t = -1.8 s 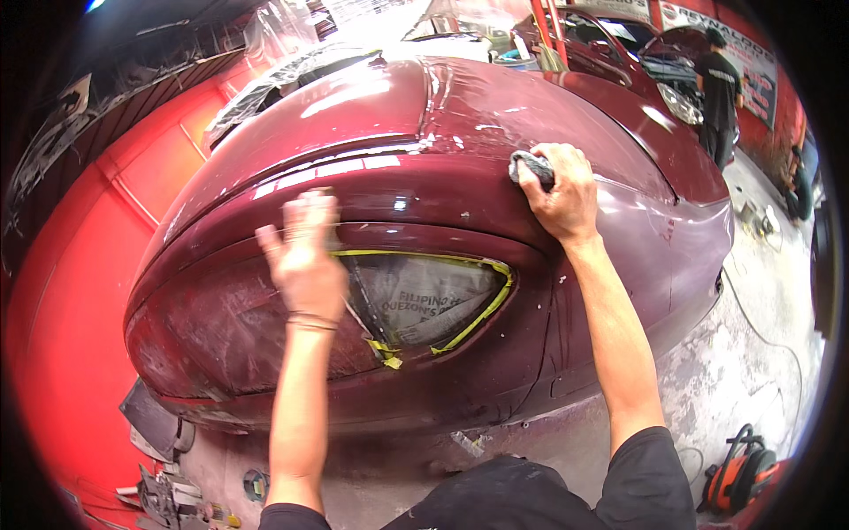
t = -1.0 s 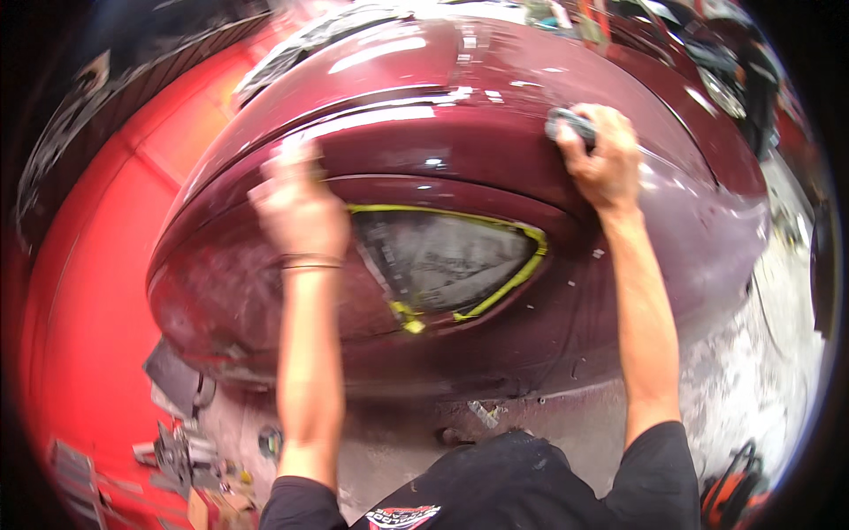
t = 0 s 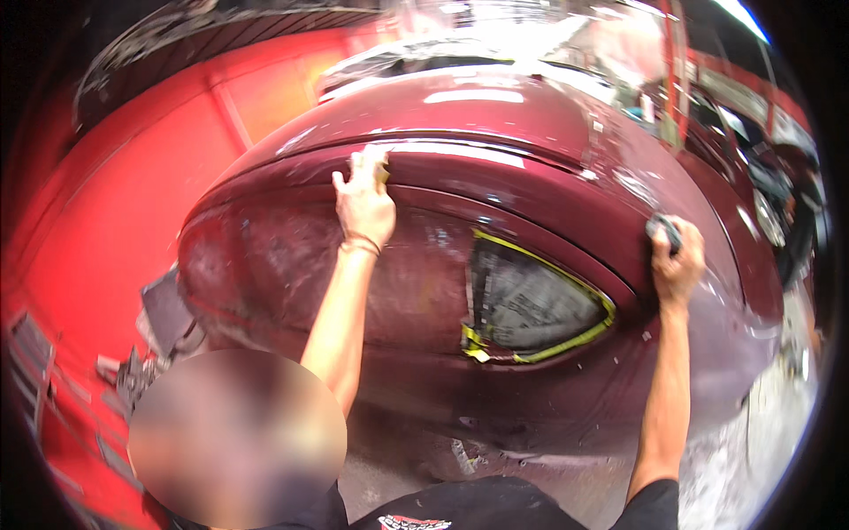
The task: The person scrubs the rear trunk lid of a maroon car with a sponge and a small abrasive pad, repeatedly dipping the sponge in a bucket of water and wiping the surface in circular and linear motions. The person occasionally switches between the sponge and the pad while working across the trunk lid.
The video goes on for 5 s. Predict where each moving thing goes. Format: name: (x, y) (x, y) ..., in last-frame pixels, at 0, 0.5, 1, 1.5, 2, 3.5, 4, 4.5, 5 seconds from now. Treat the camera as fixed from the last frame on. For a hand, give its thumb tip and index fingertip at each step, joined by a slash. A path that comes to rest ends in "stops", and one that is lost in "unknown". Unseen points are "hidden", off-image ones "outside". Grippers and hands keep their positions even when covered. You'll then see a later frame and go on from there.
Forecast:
gray wet sponge: (665, 235) (455, 417) (388, 474) (380, 468) (413, 456) (277, 291) (246, 159) stops
small yellow-gray abrasive pad: (379, 171) (392, 340) (407, 463) (396, 453) (431, 441) hidden hidden hidden hidden
left hand: (377, 174)/(382, 146) (445, 408)/(464, 401) (382, 459)/(403, 459) (368, 453)/(389, 450) (399, 438)/(423, 435) (281, 281)/(274, 270) (254, 157)/(243, 158) stops
right hand: (662, 228)/(671, 220) (454, 448)/(456, 417) outside (599, 485)/(537, 499) outside (357, 192)/(344, 164) (348, 190)/(332, 156) (344, 184)/(343, 147) (348, 174)/(351, 142)

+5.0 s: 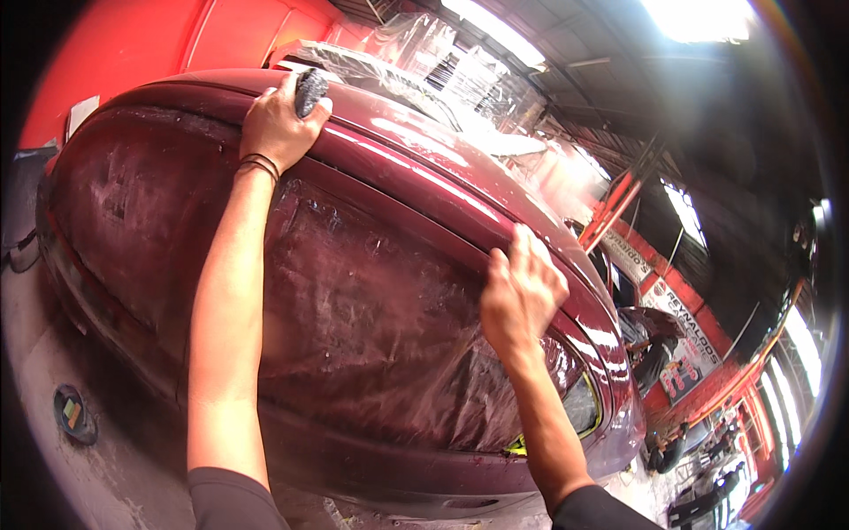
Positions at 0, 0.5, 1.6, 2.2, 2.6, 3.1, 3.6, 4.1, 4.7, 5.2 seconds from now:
gray wet sponge: (310, 91) (285, 92) (581, 236) (576, 219) (408, 68) (184, 54) (202, 79) (178, 75) (168, 74) hidden
small yellow-gray abrasive pad: hidden (621, 335) (619, 350) hidden hidden hidden hidden hidden (279, 124) (261, 119)
left hand: (326, 99)/(302, 83) (301, 94)/(283, 82) (601, 253)/(581, 250) (576, 241)/(558, 238) (416, 81)/(395, 87) (201, 52)/(194, 62) (216, 75)/(209, 74) (187, 71)/(178, 74) (179, 67)/(173, 72) (175, 66)/(171, 68)
right hand: (493, 255)/(522, 228) (606, 341)/(618, 329) (606, 354)/(614, 344) (567, 304)/(581, 291) (385, 182)/(406, 169) (387, 192)/(406, 167) (404, 202)/(423, 181) (330, 201)/(314, 154) (297, 149)/(266, 131) (278, 138)/(250, 122)

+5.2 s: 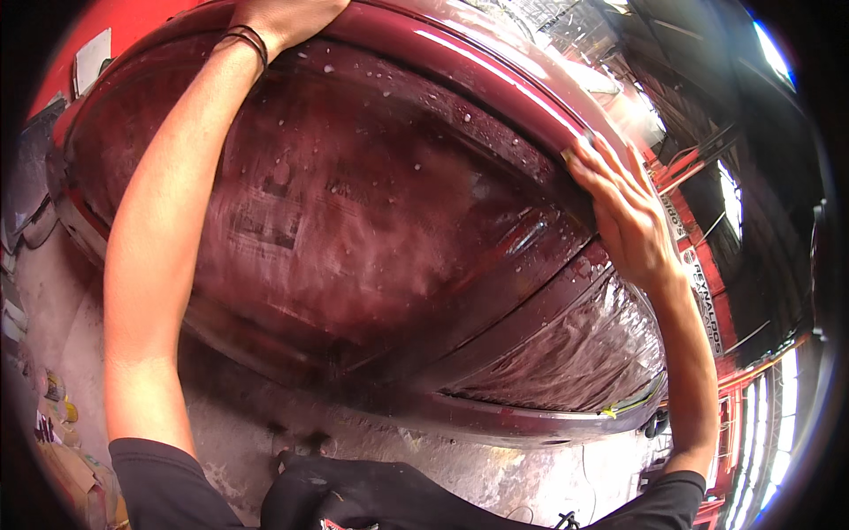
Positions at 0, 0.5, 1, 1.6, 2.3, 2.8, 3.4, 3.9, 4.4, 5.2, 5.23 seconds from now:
gray wet sponge: hidden hidden hidden outside outside outside outside outside outside (201, 3) (199, 4)
small yellow-gray abrasive pad: (578, 156) (583, 162) (591, 177) hidden hidden hidden (609, 185) (602, 171) hidden hidden hidden
right hand: (599, 199)/(572, 160) (600, 203)/(574, 167) (602, 218)/(575, 182) (619, 255)/(617, 211) (584, 259)/(602, 218) (604, 254)/(627, 225) (592, 214)/(603, 178) (587, 188)/(593, 166) (610, 207)/(615, 181) (333, 48)/(341, 10) (378, 59)/(387, 21)

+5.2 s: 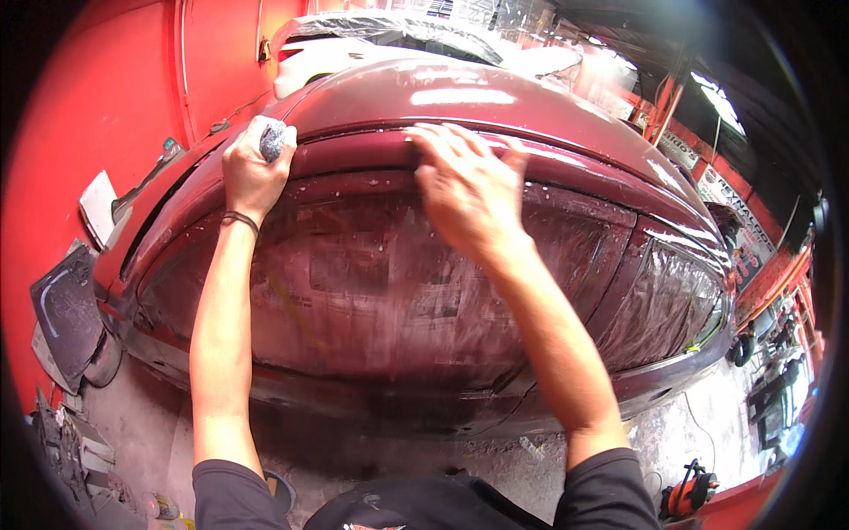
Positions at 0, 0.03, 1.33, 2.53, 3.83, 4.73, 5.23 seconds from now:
gray wet sponge: (272, 142) (270, 143) (344, 117) (434, 108) (365, 95) (368, 95) (371, 99)
left hand: (292, 129)/(278, 134) (290, 129)/(275, 134) (367, 110)/(347, 110) (460, 104)/(437, 104) (391, 91)/(372, 95) (396, 87)/(375, 95) (400, 91)/(380, 97)
right hand: (432, 168)/(423, 135) (467, 169)/(459, 136) (518, 196)/(529, 159) (677, 236)/(677, 207) (653, 227)/(655, 203) (660, 218)/(660, 200) (681, 225)/(679, 214)

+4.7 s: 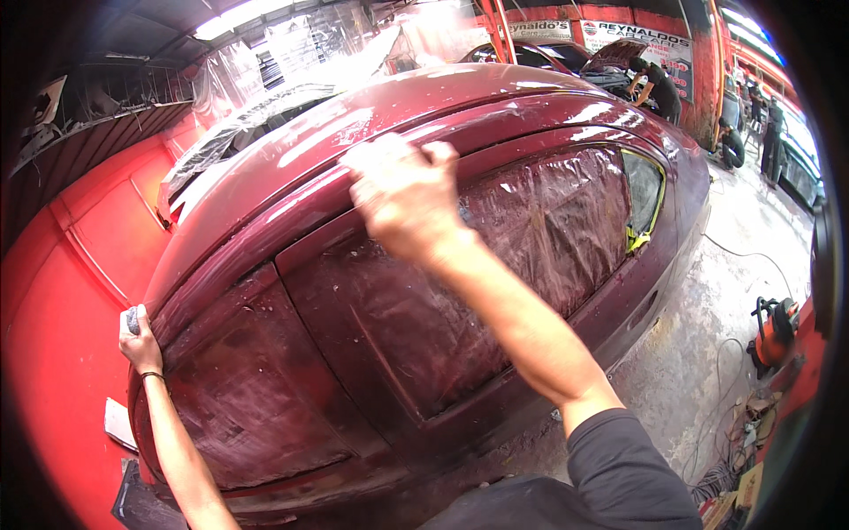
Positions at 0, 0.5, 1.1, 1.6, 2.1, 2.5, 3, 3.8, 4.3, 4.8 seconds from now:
gray wet sponge: (133, 322) (135, 323) (136, 319) (131, 319) (129, 309) (178, 205) (459, 83) (358, 90) (123, 287) (129, 380)
left hand: (138, 304)/(140, 312) (141, 305)/(142, 312) (138, 304)/(141, 311) (136, 303)/(138, 309) (137, 294)/(135, 289) (202, 192)/(197, 169) (484, 101)/(472, 102) (376, 113)/(355, 120) (140, 272)/(140, 273) (135, 374)/(128, 373)
right hand: (385, 179)/(378, 155) (420, 155)/(418, 141) (408, 156)/(408, 134) (487, 128)/(492, 110) (472, 160)/(473, 126) (553, 129)/(555, 106) (573, 142)/(577, 118) (560, 125)/(557, 102) (386, 193)/(369, 161) (209, 304)/(188, 283)

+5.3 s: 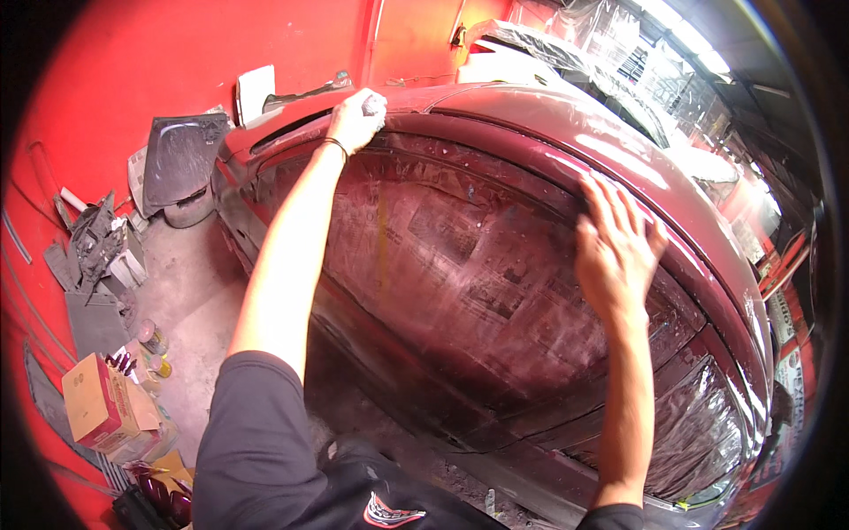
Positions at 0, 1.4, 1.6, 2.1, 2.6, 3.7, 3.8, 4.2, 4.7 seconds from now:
gray wet sponge: (373, 105) (378, 112) (368, 109) (366, 106) (366, 106) (356, 105) (353, 102) stops
small yellow-gray abrasive pad: hidden hidden hidden (483, 146) (443, 155) (569, 220) (612, 238) (678, 298) (684, 328)
left hand: (384, 110)/(380, 103) (384, 108)/(379, 105) (381, 107)/(376, 105) (380, 103)/(373, 104) (378, 104)/(372, 104) (370, 101)/(365, 103) (370, 100)/(365, 101) (362, 97)/(359, 98) (360, 96)/(357, 99)
right hand: (593, 221)/(598, 181) (461, 168)/(470, 137) (465, 176)/(466, 137) (481, 180)/(483, 146) (429, 191)/(437, 151) (557, 241)/(575, 214) (598, 267)/(616, 239) (656, 307)/(676, 285) (646, 335)/(681, 333)

